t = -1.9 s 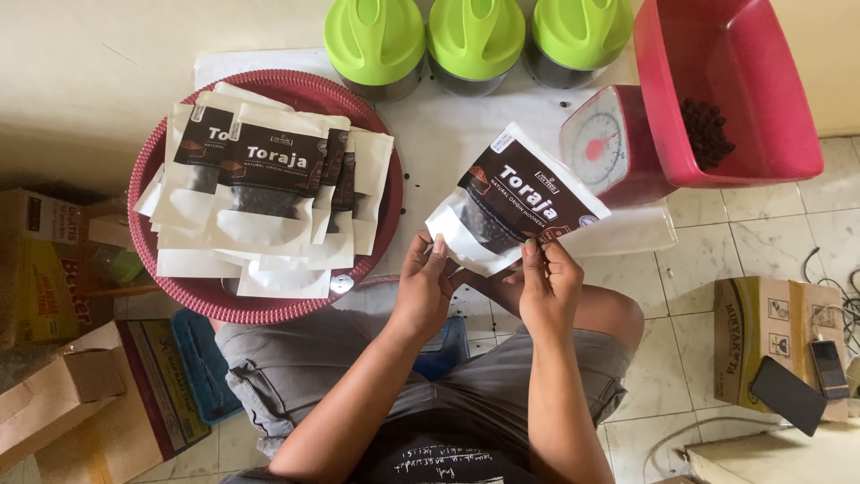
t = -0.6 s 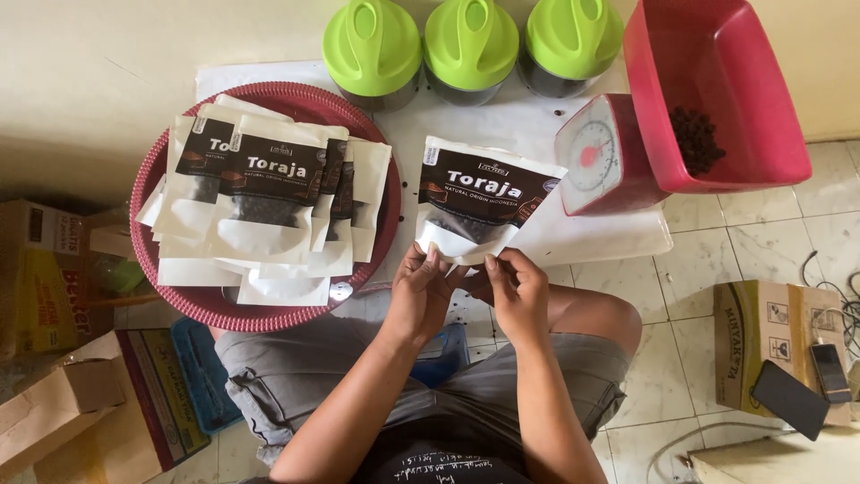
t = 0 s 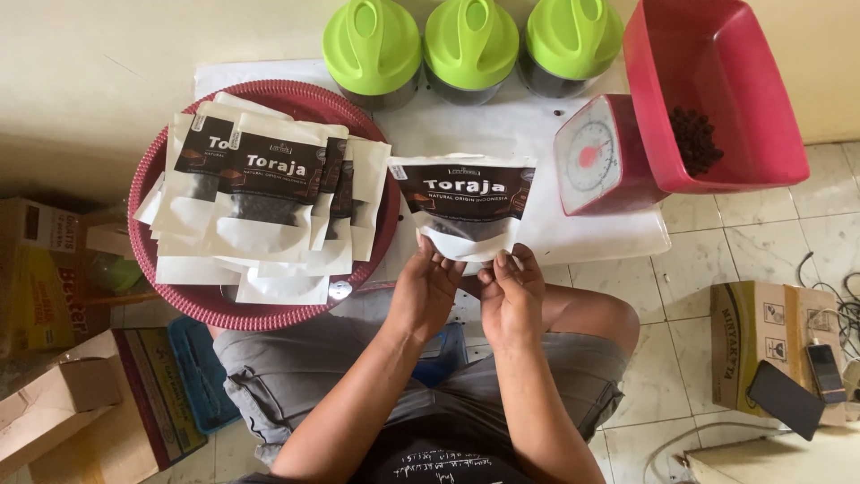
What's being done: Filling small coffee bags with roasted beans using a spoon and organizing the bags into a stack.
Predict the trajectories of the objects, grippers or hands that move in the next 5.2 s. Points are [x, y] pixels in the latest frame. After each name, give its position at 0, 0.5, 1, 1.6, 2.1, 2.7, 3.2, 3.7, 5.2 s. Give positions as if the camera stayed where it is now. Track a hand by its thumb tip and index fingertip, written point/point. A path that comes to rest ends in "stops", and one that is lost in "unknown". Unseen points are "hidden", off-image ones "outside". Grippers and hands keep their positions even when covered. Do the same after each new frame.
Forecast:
Toraja coffee pouch: [465, 206] [470, 197] [489, 211] [487, 189] [480, 159] [484, 115] [464, 110] [431, 93] [428, 91]
left hand: [424, 237]/[450, 224] [431, 238]/[448, 225] [433, 247]/[445, 237] [429, 223]/[444, 214] [424, 191]/[436, 191] [446, 193]/[432, 188] [437, 67]/[433, 64] [384, 56]/[397, 64] [394, 66]/[393, 51]
right hand: [499, 254]/[512, 248] [498, 252]/[515, 242] [496, 249]/[507, 231] [544, 199]/[539, 190] [536, 140]/[526, 158] [538, 91]/[525, 117] [500, 109]/[497, 109] [473, 110]/[462, 108] [454, 80]/[463, 89]

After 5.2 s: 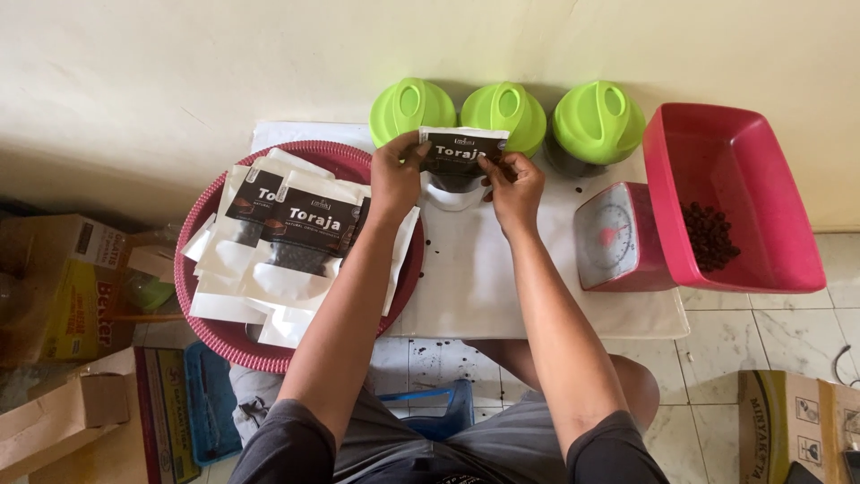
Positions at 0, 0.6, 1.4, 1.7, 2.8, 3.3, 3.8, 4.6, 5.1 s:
Toraja coffee pouch: [302, 241] [302, 241] [306, 245] [333, 271] [471, 282] [479, 284] [477, 284] [477, 283] [494, 281]
left hand: [428, 144]/[429, 131] [313, 233]/[291, 216] [257, 271]/[254, 270] [269, 282]/[268, 276] [393, 283]/[399, 272] [406, 298]/[405, 278] [399, 298]/[402, 275] [391, 301]/[403, 278] [406, 293]/[405, 287]
right hand: [481, 158]/[489, 166] [423, 244]/[425, 241] [337, 249]/[357, 236] [404, 260]/[394, 275] [496, 299]/[508, 278] [511, 296]/[510, 278] [508, 291]/[511, 273] [513, 293]/[521, 271] [524, 314]/[521, 289]

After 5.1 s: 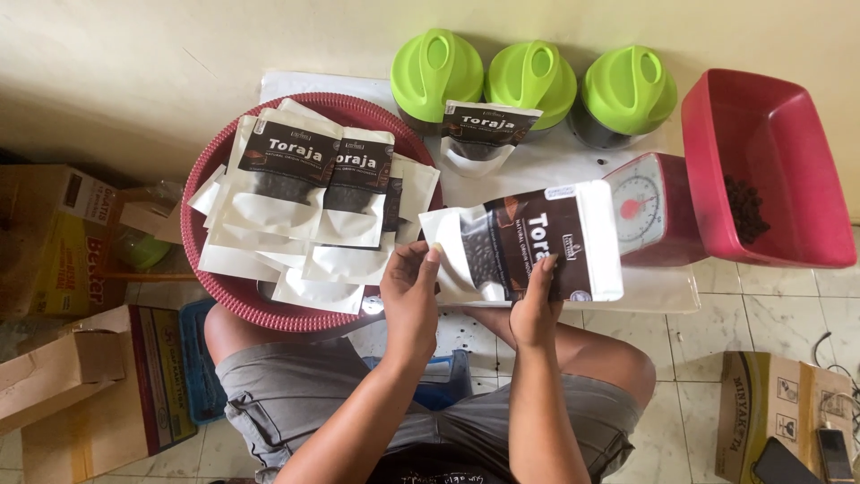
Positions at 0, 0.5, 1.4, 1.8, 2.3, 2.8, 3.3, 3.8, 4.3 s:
Toraja coffee pouch: [521, 245] [520, 239] [485, 228] [483, 229] [484, 229] [494, 234] [495, 242] [514, 233] [494, 242]
left hand: [432, 252]/[429, 247] [460, 267]/[471, 240] [470, 263]/[474, 232] [493, 273]/[471, 230] [475, 277]/[463, 239] [471, 279]/[470, 236] [476, 281]/[479, 238] [470, 270]/[481, 252] [481, 265]/[484, 283]
right hand: [543, 282]/[542, 256] [538, 211]/[559, 201] [477, 281]/[488, 227] [485, 280]/[485, 230] [487, 280]/[482, 230] [489, 291]/[495, 231] [492, 297]/[495, 237] [478, 275]/[499, 223] [482, 287]/[492, 220]

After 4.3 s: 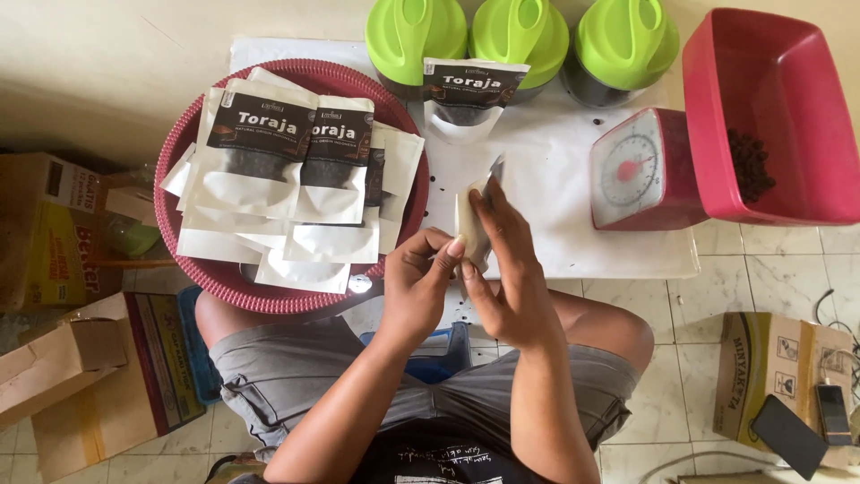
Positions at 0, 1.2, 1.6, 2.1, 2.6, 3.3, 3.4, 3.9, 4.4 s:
Toraja coffee pouch: [477, 215] [483, 197] [444, 228] [413, 229] [445, 270] [530, 212] [532, 219] [501, 188] [465, 183]
left hand: [464, 240]/[469, 259] [450, 245]/[451, 261] [418, 227]/[442, 245] [431, 275]/[469, 235] [457, 350]/[494, 246] [463, 287]/[449, 218] [471, 283]/[467, 222] [466, 242]/[475, 233] [440, 244]/[453, 251]
right hand: [465, 263]/[473, 191] [525, 233]/[518, 261] [501, 245]/[501, 270] [515, 257]/[502, 273] [532, 270]/[546, 229] [579, 203]/[566, 205] [581, 211]/[569, 210] [484, 259]/[486, 256] [515, 265]/[503, 287]

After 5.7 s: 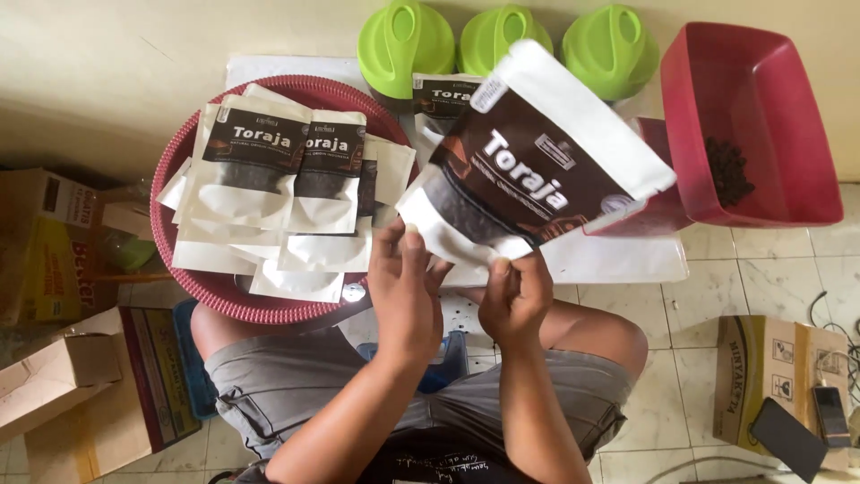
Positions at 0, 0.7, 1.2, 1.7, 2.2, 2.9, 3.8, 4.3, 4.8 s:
Toraja coffee pouch: [527, 172] [495, 202] [496, 206] [546, 223] [535, 222] [536, 220] [547, 209] [531, 198] [521, 195]
left hand: [408, 240]/[407, 228] [462, 252]/[444, 241] [463, 228]/[454, 230] [461, 273]/[462, 273] [446, 253]/[439, 272] [444, 236]/[449, 219] [459, 248]/[450, 220] [455, 244]/[452, 259] [450, 242]/[447, 256]
right hand: [508, 266]/[502, 269] [549, 207]/[563, 191] [542, 194]/[554, 191] [636, 210]/[634, 218] [621, 214]/[592, 220] [622, 226]/[591, 245] [597, 227]/[570, 242] [570, 223]/[555, 234] [567, 214]/[548, 235]

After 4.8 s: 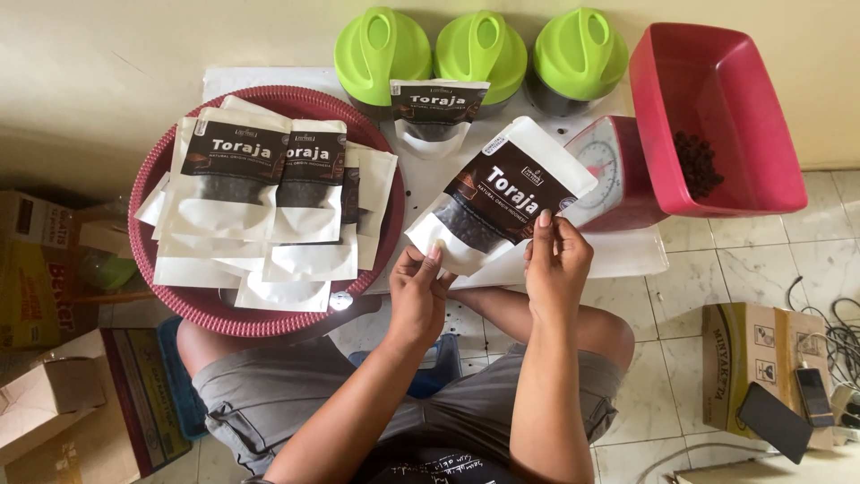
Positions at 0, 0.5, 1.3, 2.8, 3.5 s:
Toraja coffee pouch: [500, 198] [493, 195] [520, 182] [522, 110] [522, 110]
left hand: [434, 247]/[431, 262] [436, 244]/[442, 249] [448, 246]/[440, 226] [450, 94]/[425, 58] [437, 50]/[431, 48]
right hand: [546, 214]/[529, 236] [536, 214]/[521, 232] [551, 214]/[541, 214] [524, 155]/[522, 147] [437, 181]/[440, 152]

